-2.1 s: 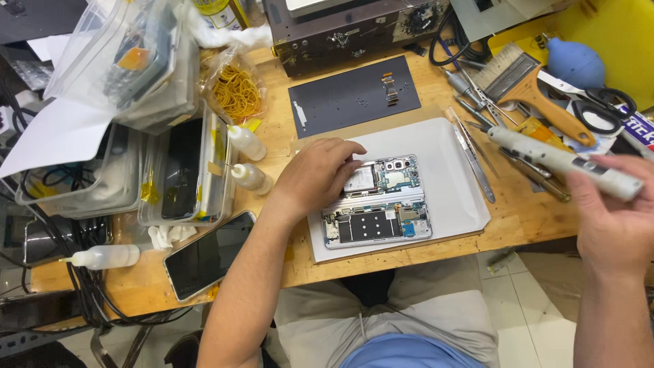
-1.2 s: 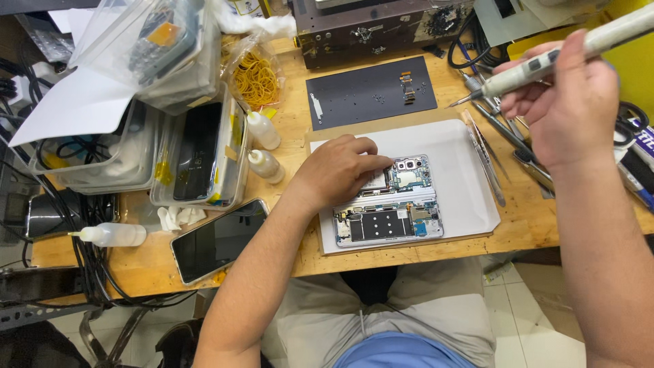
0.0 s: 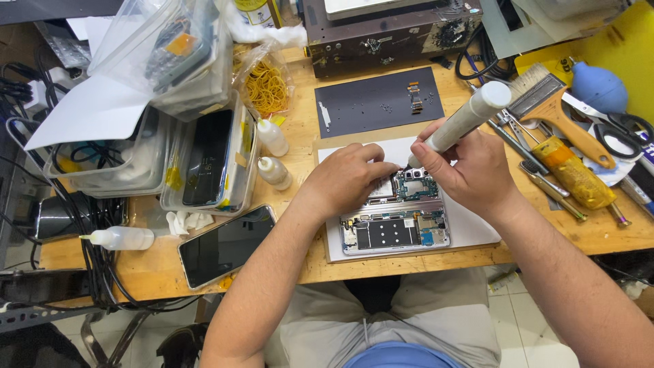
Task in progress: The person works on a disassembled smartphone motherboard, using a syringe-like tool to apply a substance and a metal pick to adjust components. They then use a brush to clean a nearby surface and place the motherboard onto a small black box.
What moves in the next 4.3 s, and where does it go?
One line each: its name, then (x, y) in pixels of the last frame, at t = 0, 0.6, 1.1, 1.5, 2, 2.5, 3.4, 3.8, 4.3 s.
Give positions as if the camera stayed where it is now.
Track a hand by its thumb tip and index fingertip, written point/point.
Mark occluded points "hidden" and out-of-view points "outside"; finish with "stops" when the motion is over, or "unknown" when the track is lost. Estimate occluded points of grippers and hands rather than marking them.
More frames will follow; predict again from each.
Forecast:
grey electric screwdriver: (458, 125) (446, 120) (441, 130) (483, 112) (574, 229) (535, 175) stops
slim brass screwdriver: (555, 194) (555, 194) (555, 194) (555, 194) (555, 193) (556, 192) (570, 155) (432, 148) (423, 154)
right hand: (418, 141)/(426, 134) (408, 141)/(412, 136) (407, 147)/(410, 141) (428, 131)/(428, 124) (544, 223)/(524, 214) (575, 214)/(570, 197) (599, 146)/(591, 146) (420, 147)/(444, 115) (417, 153)/(434, 125)

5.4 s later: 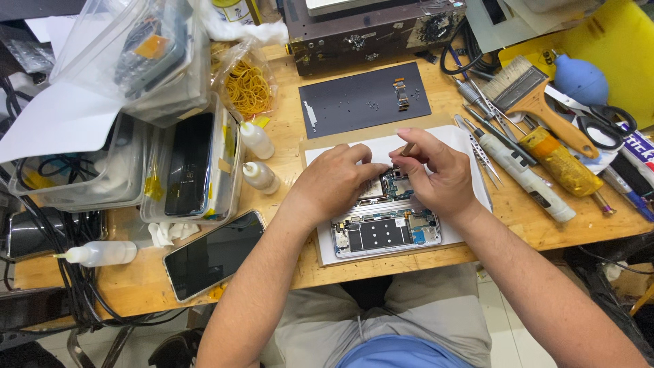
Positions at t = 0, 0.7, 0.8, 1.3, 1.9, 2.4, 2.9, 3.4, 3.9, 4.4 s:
slim brass screwdriver: (405, 151) (406, 145) (406, 144) (407, 140) (437, 199) hidden hidden hidden hidden hidden
opened foldable smartphone with motherboard: (385, 211) (385, 211) (383, 213) (383, 213) (369, 229) (382, 252) (382, 259) stops
left hand: (370, 178)/(381, 171) (374, 205)/(370, 166) (375, 241)/(367, 177) (379, 265)/(367, 203) (360, 288)/(389, 197) (395, 303)/(379, 234) (398, 310)/(379, 240) stops
right hand: (399, 155)/(401, 130) (404, 162)/(401, 167) (411, 165)/(404, 170) (414, 146)/(406, 134) (447, 203)/(430, 195) (425, 219)/(411, 215) (418, 222)/(407, 218) (418, 223)/(409, 217) (423, 227)/(424, 221) (403, 222)/(433, 217)

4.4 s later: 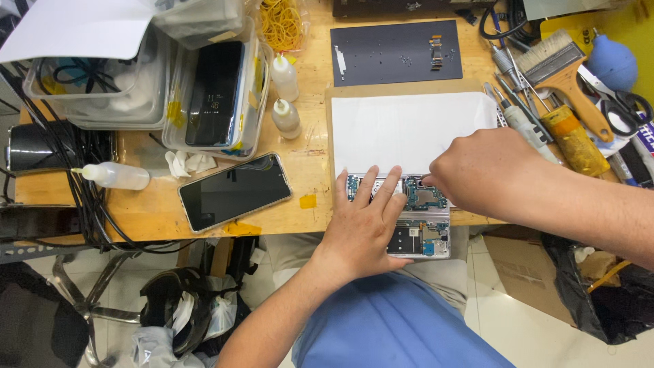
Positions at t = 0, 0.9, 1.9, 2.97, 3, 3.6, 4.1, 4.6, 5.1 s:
slim brass screwdriver: hidden hidden hidden hidden hidden hidden (485, 178) (498, 172) (480, 173)
opened foldable smartphone with motherboard: (398, 216) (403, 223) (403, 225) (406, 222) (406, 222) (403, 221) (399, 218) (402, 181) (404, 183)
left hand: (411, 262)/(400, 198) (412, 266)/(401, 209) (413, 264)/(399, 210) (413, 265)/(399, 209) (413, 264)/(400, 209) (419, 262)/(402, 208) (407, 264)/(406, 209) (431, 241)/(422, 160) (443, 147)/(442, 151)
right hand: (427, 183)/(455, 181) (450, 185)/(458, 191) (459, 194)/(456, 197) (428, 197)/(449, 176) (424, 200)/(449, 174) (437, 182)/(449, 179) (488, 184)/(489, 173) (494, 165)/(500, 155) (482, 169)/(484, 165)

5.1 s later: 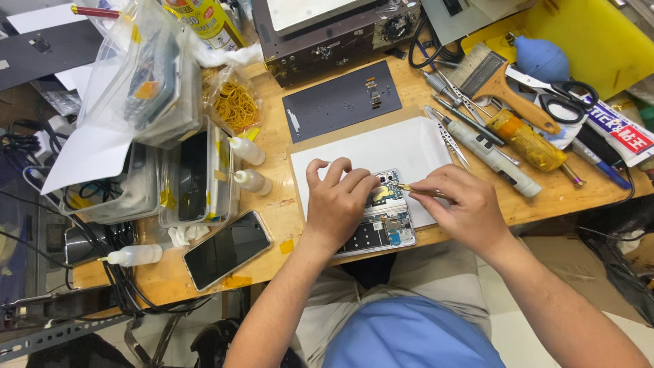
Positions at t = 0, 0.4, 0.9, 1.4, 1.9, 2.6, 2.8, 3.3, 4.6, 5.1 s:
slim brass screwdriver: (425, 191) (446, 166) (456, 163) (455, 154) (460, 162) (458, 160) (460, 165) stops
left hand: (377, 178)/(376, 182) (350, 144)/(343, 149) (378, 70)/(376, 74) (373, 54)/(376, 57) (354, 232)/(344, 177) (354, 262)/(335, 208) (356, 262)/(335, 209) (360, 247)/(334, 189) (356, 254)/(334, 199) (355, 252)/(333, 199)
right hand: (415, 190)/(412, 188) (442, 163)/(437, 155) (454, 161)/(451, 148) (460, 163)/(460, 149) (463, 157)/(457, 152) (470, 159)/(467, 153) (502, 179)/(501, 176) (473, 157)/(476, 152) (512, 198)/(508, 195) (601, 193)/(582, 197)

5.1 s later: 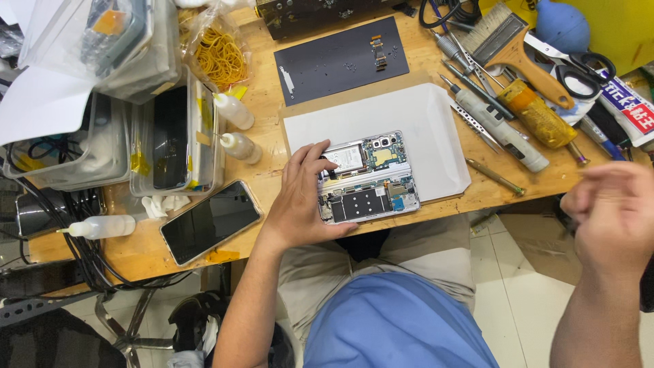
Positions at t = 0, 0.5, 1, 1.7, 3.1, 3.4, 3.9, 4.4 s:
slim brass screwdriver: (495, 177) (474, 122) stops
silver metal tweezers: (497, 158) (496, 153) (495, 148) (454, 147) (458, 138) (456, 138) (453, 137) (462, 147)
right hand: (615, 169)/(592, 174) (480, 133)/(502, 139) (483, 151)/(493, 138) (447, 145)/(448, 145) (459, 130)/(456, 130) (454, 131)/(451, 131) (454, 131)/(451, 130) (455, 141)/(450, 134)

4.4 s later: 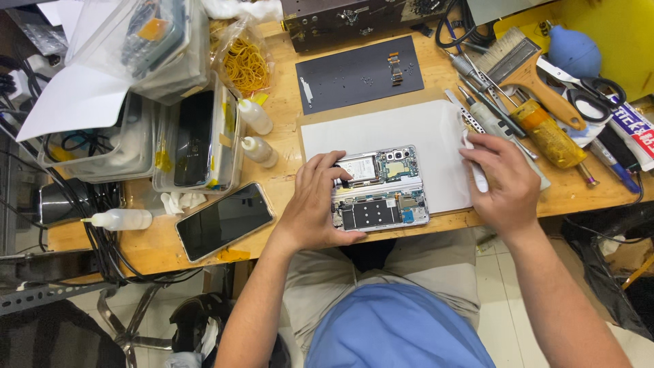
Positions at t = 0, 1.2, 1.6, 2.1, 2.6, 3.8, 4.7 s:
silver metal tweezers: (474, 164) hidden hidden (466, 138) (466, 138) (466, 138) hidden
left hand: (364, 236)/(348, 179) (380, 215)/(375, 151) (394, 198)/(384, 148) (384, 197)/(386, 170) (384, 194)/(387, 185) (397, 182)/(399, 140) (398, 183)/(398, 139)
right hand: (467, 158)/(462, 151) (403, 184)/(400, 150) (402, 182)/(401, 155) (440, 171)/(422, 164) (446, 166)/(420, 160) (451, 169)/(421, 159) (417, 178)/(413, 130)

